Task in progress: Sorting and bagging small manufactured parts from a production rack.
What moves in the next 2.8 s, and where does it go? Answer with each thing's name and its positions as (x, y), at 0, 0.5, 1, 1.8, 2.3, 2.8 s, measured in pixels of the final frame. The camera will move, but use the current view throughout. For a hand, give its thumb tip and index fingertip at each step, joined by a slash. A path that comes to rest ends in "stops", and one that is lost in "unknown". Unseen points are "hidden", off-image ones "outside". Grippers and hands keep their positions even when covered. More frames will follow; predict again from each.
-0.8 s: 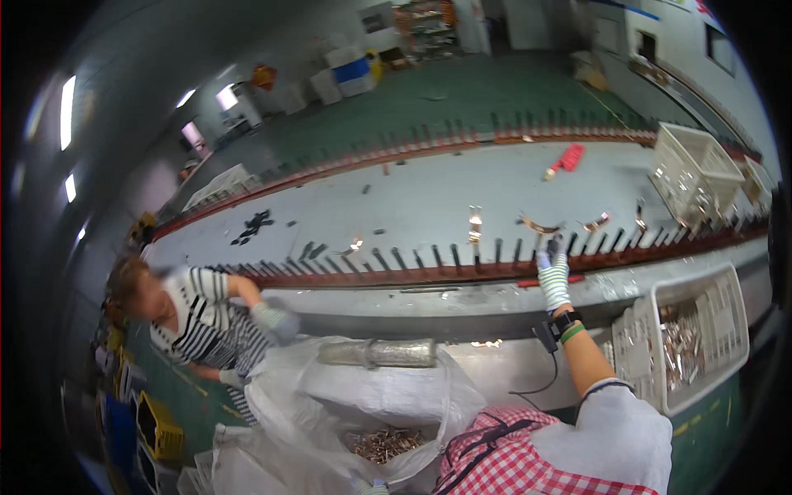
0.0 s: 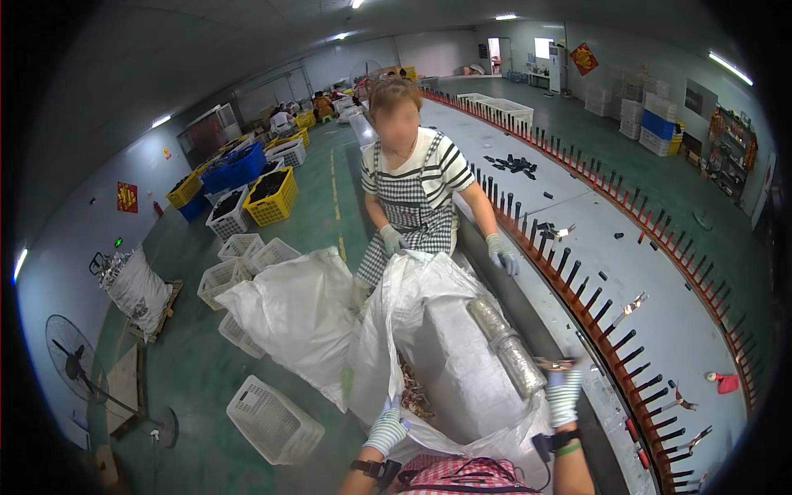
curved copper-colored metal part: (557, 364) hidden hidden (685, 415) (678, 412) (514, 354)
curved copper-colored metal part: hidden (704, 436) (704, 436) (704, 436) (688, 408) (524, 361)
right hand: (551, 368)/(554, 358) (550, 438)/(551, 440) (585, 442)/(588, 441) (678, 412)/(688, 410) (669, 420)/(677, 408) (517, 392)/(517, 379)

